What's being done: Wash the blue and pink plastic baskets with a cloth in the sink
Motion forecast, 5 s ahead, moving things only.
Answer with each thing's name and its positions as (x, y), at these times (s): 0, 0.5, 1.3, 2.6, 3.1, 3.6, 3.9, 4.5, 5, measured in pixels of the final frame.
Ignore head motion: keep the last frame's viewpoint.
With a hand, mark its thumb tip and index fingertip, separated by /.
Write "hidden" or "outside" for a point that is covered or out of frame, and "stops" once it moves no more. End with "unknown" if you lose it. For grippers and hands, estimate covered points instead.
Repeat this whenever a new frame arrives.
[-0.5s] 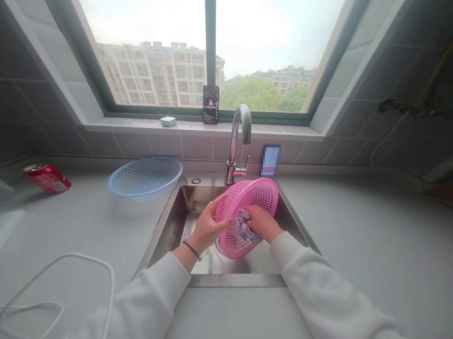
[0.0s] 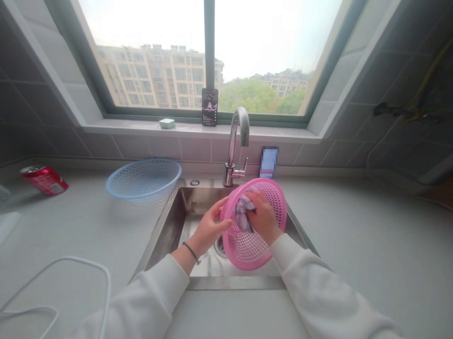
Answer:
pink plastic basket: (253, 224) (247, 213) (247, 210) (249, 223) (251, 214) (249, 221) (253, 225) (251, 218) (247, 222)
white and grey cloth: (243, 213) (243, 229) (242, 245) (245, 224) (247, 223) (249, 223) (243, 220) (243, 251) (247, 218)
left hand: (235, 219)/(230, 196) (231, 216)/(226, 193) (236, 222)/(227, 195) (238, 233)/(235, 203) (237, 227)/(232, 199) (237, 230)/(234, 203) (237, 226)/(235, 200) (233, 226)/(234, 201) (232, 218)/(228, 197)
right hand: (250, 206)/(242, 195) (248, 223)/(240, 223) (233, 224)/(223, 224) (248, 213)/(240, 208) unknown

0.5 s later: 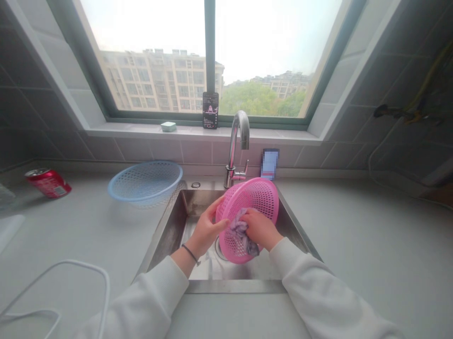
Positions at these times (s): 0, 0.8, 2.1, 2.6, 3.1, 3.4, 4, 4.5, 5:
pink plastic basket: (247, 217) (248, 214) (250, 226) (251, 218) (250, 225) (253, 229) (251, 222) (247, 226) (251, 224)
white and grey cloth: (243, 233) (242, 249) (246, 227) (248, 227) (250, 226) (243, 224) (244, 255) (248, 221) (235, 240)
left hand: (231, 219)/(226, 197) (236, 226)/(227, 199) (238, 237)/(235, 207) (238, 231)/(233, 202) (238, 234)/(234, 206) (238, 230)/(235, 204) (234, 230)/(235, 205) (233, 221)/(229, 201) (233, 221)/(229, 201)
right hand: (248, 226)/(240, 227) (233, 228)/(224, 227) (249, 216)/(240, 211) unknown

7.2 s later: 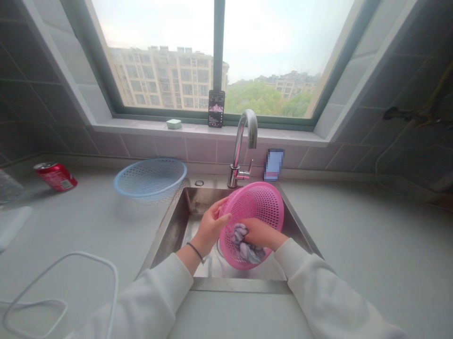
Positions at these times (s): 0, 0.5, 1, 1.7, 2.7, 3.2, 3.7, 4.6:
white and grey cloth: (246, 244) (250, 230) (252, 218) (255, 210) (250, 224) (250, 216) (244, 227) (248, 214)
left hand: (234, 215)/(232, 199) (239, 221)/(234, 200) (236, 217)/(232, 198) (242, 227)/(239, 201) (231, 213)/(228, 195) (240, 225)/(237, 202) (232, 215)/(226, 195) (239, 221)/(234, 199)
right hand: (247, 237)/(238, 235) (257, 224)/(250, 222) (261, 211)/(252, 207) (262, 206)/(256, 198) (256, 220)/(247, 213) (256, 211)/(250, 204) (251, 223)/(240, 217) (254, 210)/(249, 203)

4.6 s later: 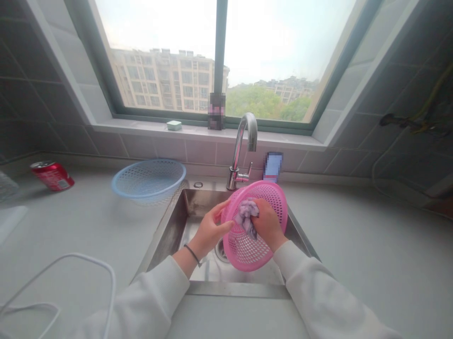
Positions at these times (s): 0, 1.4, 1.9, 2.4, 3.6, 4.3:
pink plastic basket: (254, 226) (252, 221) (252, 234) (247, 249) (228, 241) (235, 235)
white and grey cloth: (247, 216) (273, 234) hidden hidden (245, 216) (259, 210)
left hand: (237, 223)/(233, 201) (237, 225)/(232, 204) (243, 264)/(239, 208) (245, 259)/(246, 219) (233, 218)/(232, 225) (231, 215)/(231, 224)

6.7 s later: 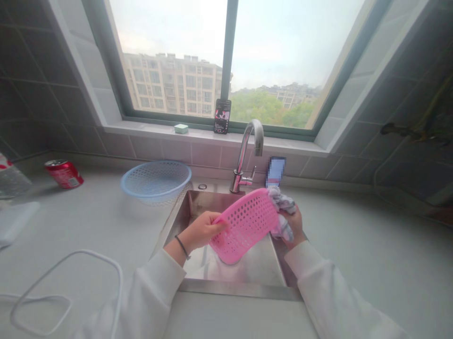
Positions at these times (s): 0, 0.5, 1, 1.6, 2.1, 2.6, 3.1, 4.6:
pink plastic basket: (244, 225) (235, 238) (228, 232) (240, 241) (238, 234) (240, 232) (243, 221) (230, 227)
white and grey cloth: hidden (260, 218) (264, 218) (261, 224) (260, 215) (262, 212) (279, 220) (248, 212)
left hand: (232, 223)/(225, 235) (236, 230)/(230, 237) (231, 225)/(228, 228) (240, 238)/(237, 243) (241, 232)/(232, 238) (242, 234)/(234, 237) (222, 218)/(216, 232) (226, 212)/(239, 213)

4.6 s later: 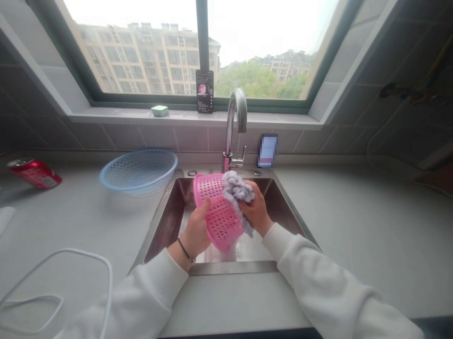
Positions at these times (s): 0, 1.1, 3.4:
white and grey cloth: (239, 193) (251, 190) (262, 196)
left hand: (213, 195)/(228, 195) (222, 204)/(227, 201) unknown
right hand: (236, 197)/(239, 186) (247, 190)/(250, 181) (263, 202)/(257, 178)

